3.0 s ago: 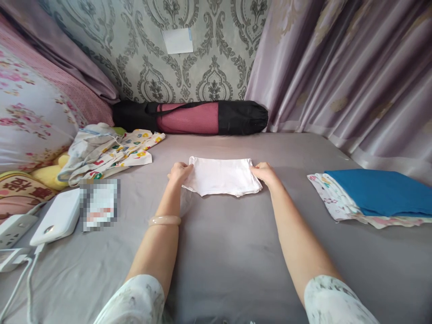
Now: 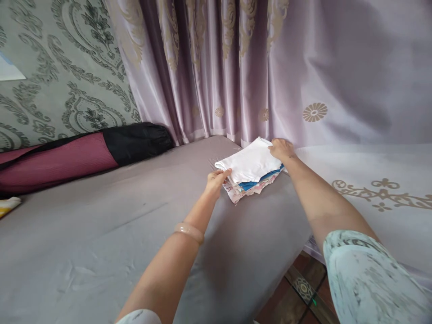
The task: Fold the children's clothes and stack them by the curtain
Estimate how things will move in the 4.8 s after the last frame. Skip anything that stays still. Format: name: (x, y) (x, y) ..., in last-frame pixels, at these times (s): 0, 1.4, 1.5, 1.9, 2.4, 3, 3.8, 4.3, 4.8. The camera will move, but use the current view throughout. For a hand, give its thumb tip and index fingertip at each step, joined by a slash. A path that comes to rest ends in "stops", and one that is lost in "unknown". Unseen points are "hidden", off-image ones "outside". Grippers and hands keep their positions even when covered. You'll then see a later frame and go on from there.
white folded garment: (250, 162) (171, 190) stops
child's shirt with colorful letter print: (7, 206) (7, 206) (7, 206) (7, 206) (7, 206) (7, 206) (7, 206) (7, 206) outside
left hand: (233, 169)/(228, 175) (197, 198)/(196, 196) (177, 203)/(178, 201) (112, 218)/(118, 217) (106, 224)/(109, 221) outside outside outside outside

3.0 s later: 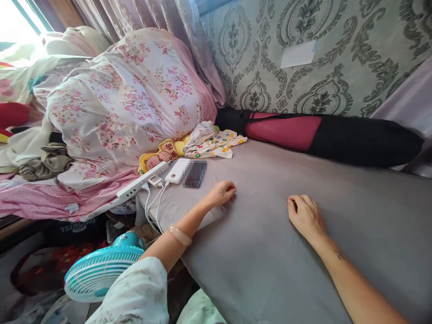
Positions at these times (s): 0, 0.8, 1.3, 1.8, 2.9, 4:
child's shirt with colorful letter print: (224, 143) (224, 143) (224, 143) (222, 144) (274, 179) (291, 193)
left hand: (235, 191)/(237, 194) (194, 178)/(198, 178) (205, 161)/(208, 158) (231, 150)/(234, 148) (341, 264)/(335, 261) (256, 132)/(253, 154)
right hand: (291, 202)/(287, 203) (291, 203)/(288, 202) (290, 202)/(288, 202) (291, 202)/(288, 202) (329, 192)/(314, 180) outside/(408, 201)

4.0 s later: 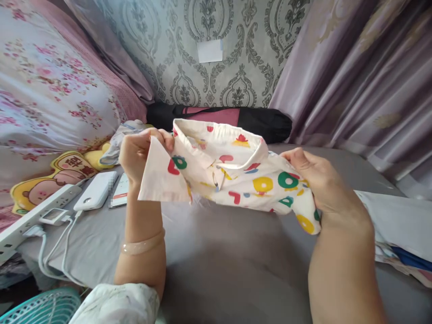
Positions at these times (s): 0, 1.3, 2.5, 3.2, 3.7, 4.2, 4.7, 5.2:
child's shirt with colorful letter print: (233, 176) (237, 202) (235, 201) (234, 187) (247, 144) (247, 127) (253, 131) (254, 133)
left hand: (153, 129)/(162, 153) (213, 181)/(203, 189) (209, 175)/(206, 174) (194, 141)/(192, 146) (183, 70)/(190, 79) (191, 52)/(197, 54) (196, 51)/(204, 50) (166, 31)/(174, 29)
right hand: (283, 158)/(274, 166) (254, 177)/(256, 184) (256, 174)/(255, 175) (281, 151)/(279, 152) (335, 50)/(327, 68) (363, 19)/(349, 45) (360, 34)/(339, 53) (414, 32)/(389, 36)

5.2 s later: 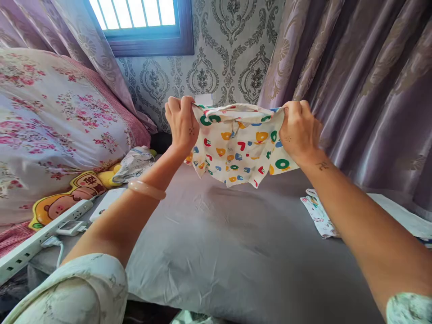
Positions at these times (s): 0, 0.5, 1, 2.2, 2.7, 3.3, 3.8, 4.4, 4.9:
child's shirt with colorful letter print: (236, 148) (220, 172) (228, 215) (229, 211) (226, 210) (226, 207) (226, 208) stops
left hand: (193, 105)/(195, 103) (141, 81)/(151, 74) (200, 154)/(201, 156) (209, 169)/(210, 170) (197, 170)/(192, 174) (191, 172)/(191, 172) (188, 174)/(187, 172) (221, 167)/(217, 169) (218, 166)/(217, 166)
right hand: (286, 111)/(283, 110) (317, 86)/(302, 91) (259, 156)/(257, 159) (249, 172)/(247, 174) (261, 178)/(264, 181) (267, 176)/(268, 177) (269, 179)/(270, 178) (238, 171)/(239, 172) (240, 170)/(241, 169)

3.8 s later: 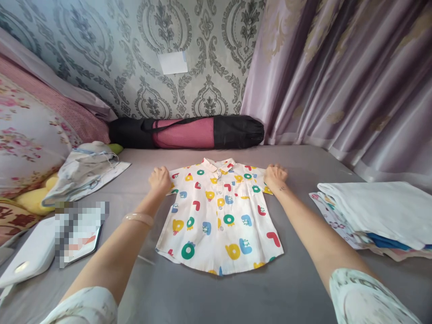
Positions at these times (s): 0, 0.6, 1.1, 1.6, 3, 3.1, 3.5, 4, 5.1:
left hand: (166, 176)/(164, 173) (209, 160)/(205, 163) (205, 160)/(203, 160) (209, 164)/(209, 161) (173, 231)/(165, 239) (174, 235)/(164, 242) (168, 242)/(156, 246) (180, 195)/(175, 193) (198, 253)/(200, 222)
right hand: (270, 171)/(270, 169) (230, 163)/(231, 163) (233, 163)/(234, 160) (227, 164)/(229, 163) (267, 232)/(285, 248) (266, 236)/(285, 248) (270, 238)/(288, 247) (240, 212)/(240, 209) (233, 250)/(227, 223)

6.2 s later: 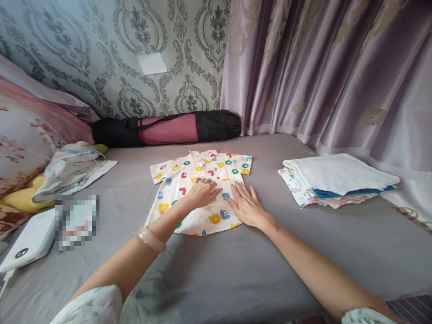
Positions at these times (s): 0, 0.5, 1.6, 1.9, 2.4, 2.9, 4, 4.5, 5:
left hand: (221, 190)/(218, 191) (230, 163)/(229, 160) (246, 165)/(242, 161) (257, 167)/(247, 165) (257, 169)/(254, 166) (251, 165)/(249, 162) (208, 162)/(204, 157) (208, 167)/(205, 158) (210, 182)/(211, 173)
right hand: (229, 200)/(231, 186) (230, 202)/(232, 188) (231, 202)/(232, 189) (239, 199)/(241, 188) (248, 197)/(248, 198) (243, 195)/(245, 195) (237, 213)/(224, 201) (234, 196)/(227, 194) (213, 189)/(218, 176)

